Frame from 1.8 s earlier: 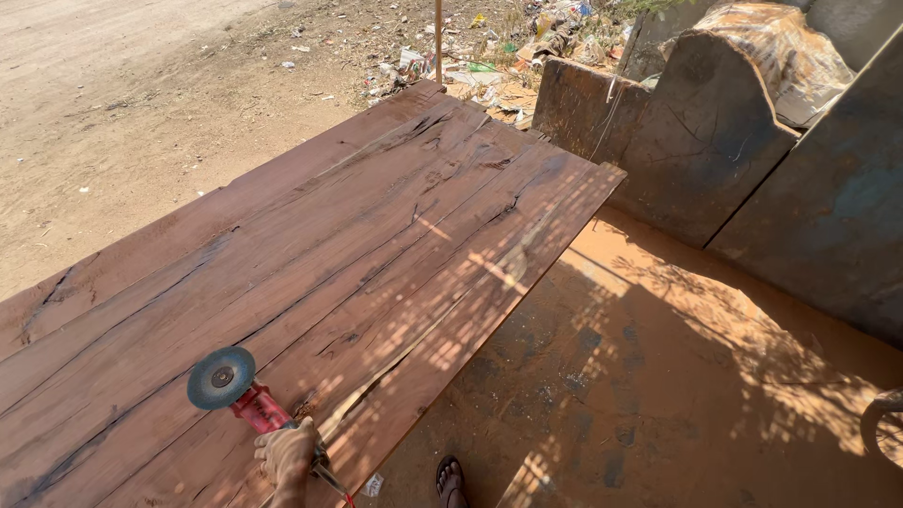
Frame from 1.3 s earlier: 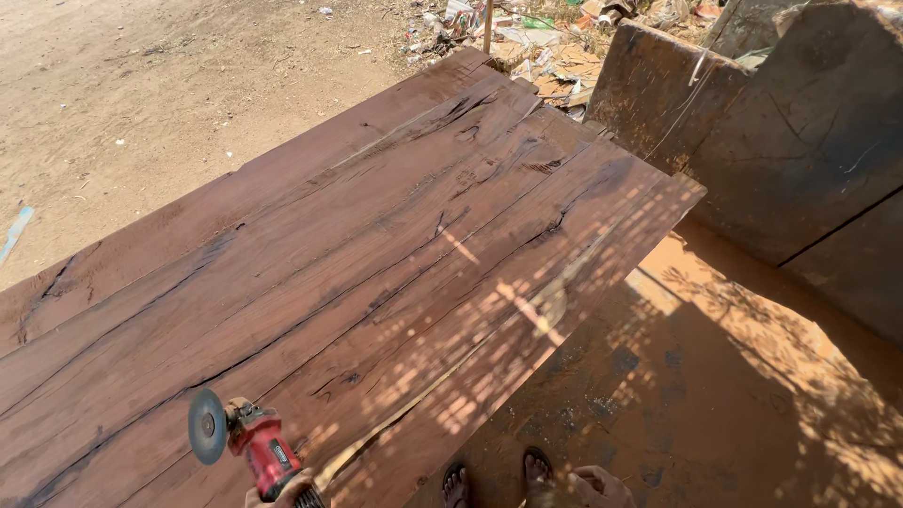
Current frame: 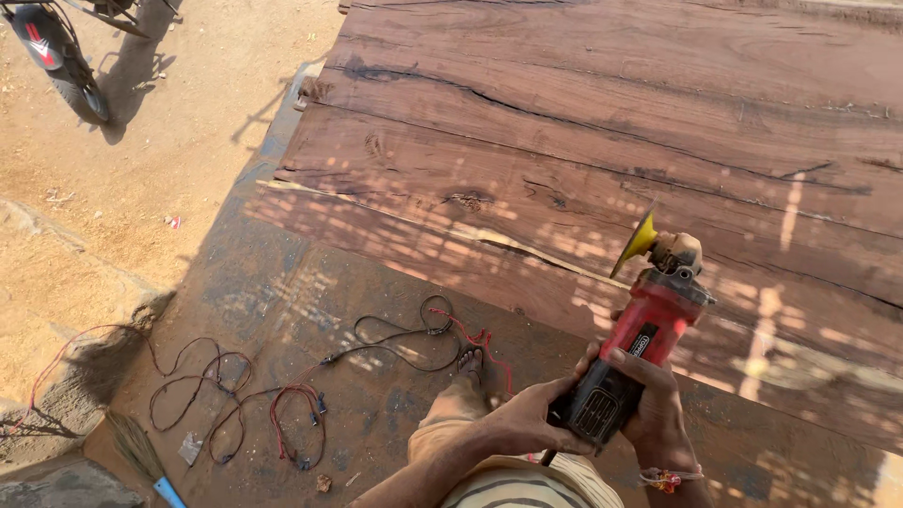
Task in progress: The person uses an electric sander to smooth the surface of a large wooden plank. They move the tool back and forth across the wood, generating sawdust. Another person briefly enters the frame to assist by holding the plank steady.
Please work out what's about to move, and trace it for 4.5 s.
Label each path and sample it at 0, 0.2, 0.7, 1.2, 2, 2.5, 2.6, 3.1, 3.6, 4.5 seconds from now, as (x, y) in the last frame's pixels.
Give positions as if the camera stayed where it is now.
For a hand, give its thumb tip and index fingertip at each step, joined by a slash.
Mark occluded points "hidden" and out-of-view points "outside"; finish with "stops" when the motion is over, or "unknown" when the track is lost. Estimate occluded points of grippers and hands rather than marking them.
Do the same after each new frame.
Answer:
red electric sander with yellow disc: (649, 325) (577, 293) (462, 274) (400, 222) (367, 202) (326, 234) (316, 245) (380, 268) (325, 261) (415, 293)
left hand: (591, 453)/(593, 400) (535, 429)/(543, 381) (422, 396)/(446, 355) (386, 336)/(398, 310) (344, 309)/(367, 283) (313, 247)/(340, 257) (311, 241)/(331, 252) (368, 274)/(382, 286) (322, 258)/(331, 267) (391, 303)/(400, 307)
right hand: (615, 358)/(609, 337) (541, 335)/(547, 319) (428, 310)/(444, 298) (378, 261)/(390, 253) (338, 237)/(349, 235) (322, 273)/(340, 261) (324, 286)/(342, 282) (373, 320)/(397, 317) (339, 308)/(353, 299) (396, 342)/(414, 345)

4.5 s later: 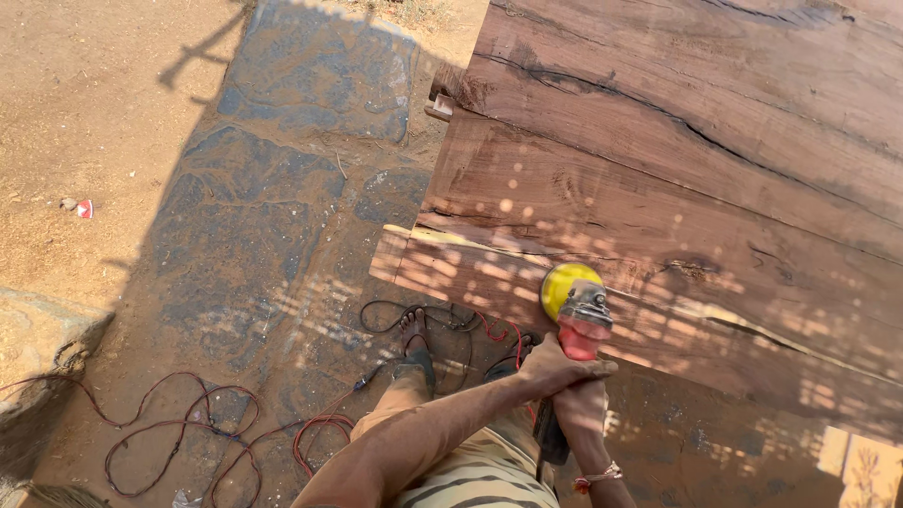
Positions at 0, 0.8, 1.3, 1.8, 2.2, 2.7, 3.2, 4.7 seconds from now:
red electric sander with yellow disc: (581, 329) (588, 316) (650, 331) (415, 271) (547, 306) (437, 281) (569, 335) (450, 275)
left hand: (608, 368)/(561, 341) (623, 344)/(606, 332) (670, 370)/(640, 369) (459, 281)/(462, 284) (567, 335)/(549, 337) (477, 300)/(474, 304) (585, 374)/(543, 366) (482, 299)/(480, 302)
right hand: (552, 374)/(565, 374) (575, 367)/(587, 363) (606, 367)/(618, 370) (443, 316)/(452, 309) (539, 360)/(554, 349) (456, 334)/(468, 324) (539, 372)/(557, 365) (461, 332)/(475, 319)

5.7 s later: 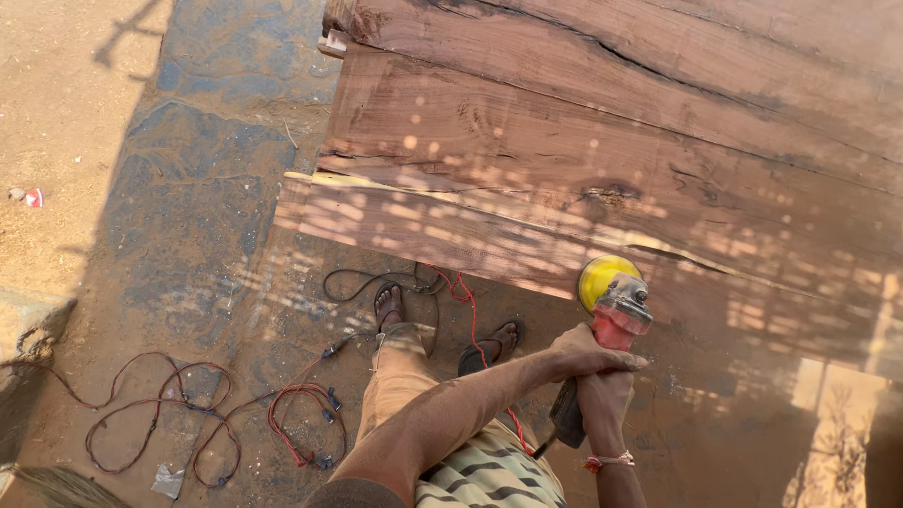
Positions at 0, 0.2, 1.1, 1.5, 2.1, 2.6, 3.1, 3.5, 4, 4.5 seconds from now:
red electric sander with yellow disc: (615, 320) (552, 291) (486, 218) (573, 244) (418, 234) (585, 290) (648, 304) (485, 280) (545, 275) (607, 292)
left hand: (633, 360)/(602, 347) (582, 323)/(564, 320) (514, 242)/(512, 240) (594, 276)/(591, 279) (456, 251)/(456, 262) (619, 317)/(609, 320) (675, 343)/(646, 342) (527, 302)/(517, 305) (580, 297)/(571, 301) (644, 322)/(627, 327)
right hand: (574, 355)/(586, 357) (531, 337)/(547, 332) (486, 271)/(497, 266) (548, 287)/(561, 286) (426, 287)/(447, 272) (566, 333)/(583, 329) (610, 337)/(623, 341) (491, 331)/(503, 318) (540, 324)/(555, 322) (590, 335)/(601, 334)

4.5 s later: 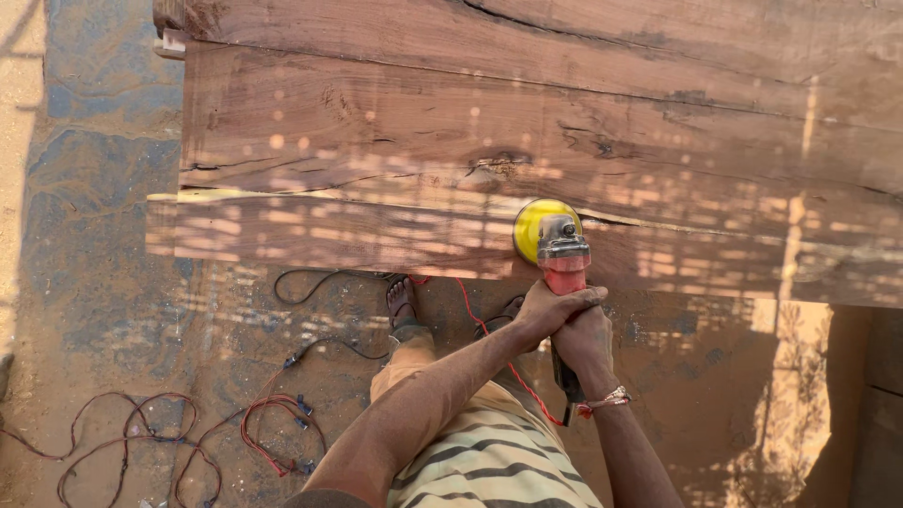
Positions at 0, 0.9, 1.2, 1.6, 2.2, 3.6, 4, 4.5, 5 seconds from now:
red electric sander with yellow disc: (564, 264) (442, 249) (520, 265) (514, 285) (461, 291) (557, 333) (653, 333) (476, 300) (677, 317)
left hand: (600, 293)/(588, 300) (477, 267)/(477, 274) (556, 288)/(548, 293) (545, 314)/(531, 310) (493, 306)/(488, 306) (590, 367)/(577, 362) (680, 382)/(641, 371) (530, 318)/(525, 325) (725, 357)/(700, 355)
right hand: (552, 312)/(567, 308) (461, 301)/(473, 290) (517, 316)/(535, 310) (502, 333)/(519, 323) (466, 343)/(483, 325) (546, 378)/(561, 364) (618, 369)/(630, 367) (499, 354)/(511, 342) (657, 364)/(668, 357)

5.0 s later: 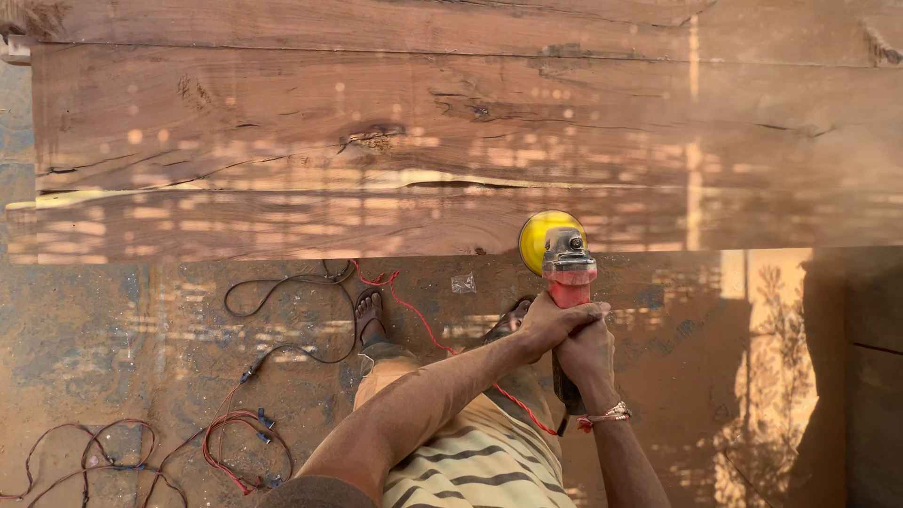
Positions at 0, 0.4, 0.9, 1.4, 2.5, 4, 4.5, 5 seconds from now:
red electric sander with yellow disc: (569, 278) (653, 282) (473, 298) (660, 317) (507, 230) (634, 252) (397, 238) (578, 234)
left hand: (602, 311)/(590, 312) (679, 315)/(652, 315) (521, 306)/(518, 309) (698, 346)/(677, 343) (544, 242)/(542, 254) (664, 280)/(654, 279) (437, 241)/(440, 245) (618, 251)/(610, 259)
right hand: (556, 327)/(571, 319) (621, 317)/(634, 314) (498, 341)/(503, 318) (642, 352)/(657, 335) (522, 277)/(531, 264) (616, 294)/(628, 280) (428, 280)/(439, 268) (578, 275)/(591, 275)

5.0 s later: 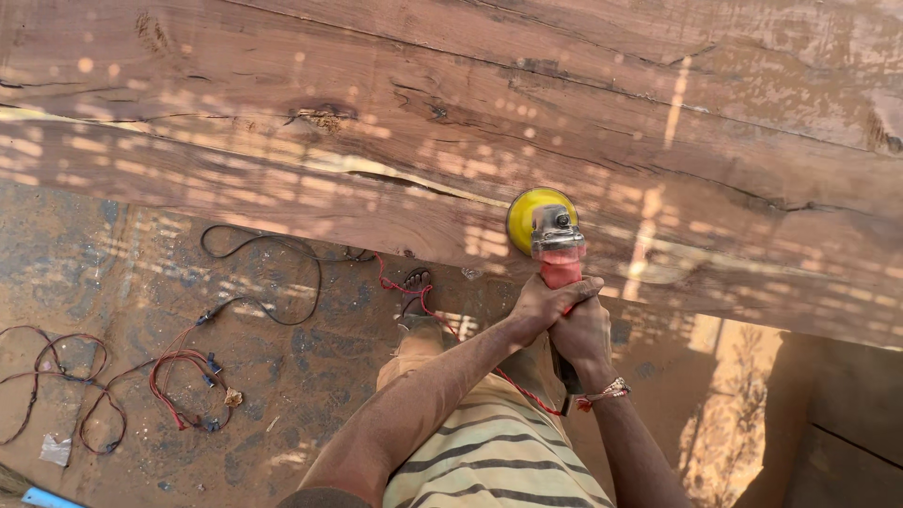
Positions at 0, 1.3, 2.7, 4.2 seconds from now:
red electric sander with yellow disc: (560, 257) (576, 294) (579, 271) (761, 344)
left hand: (594, 285)/(587, 291) (614, 326)/(602, 329) (610, 299)/(613, 295) (807, 378)/(772, 376)
right hand: (553, 300)/(568, 302) (562, 342)/(572, 342) (581, 326)/(589, 317) (753, 384)/(756, 378)

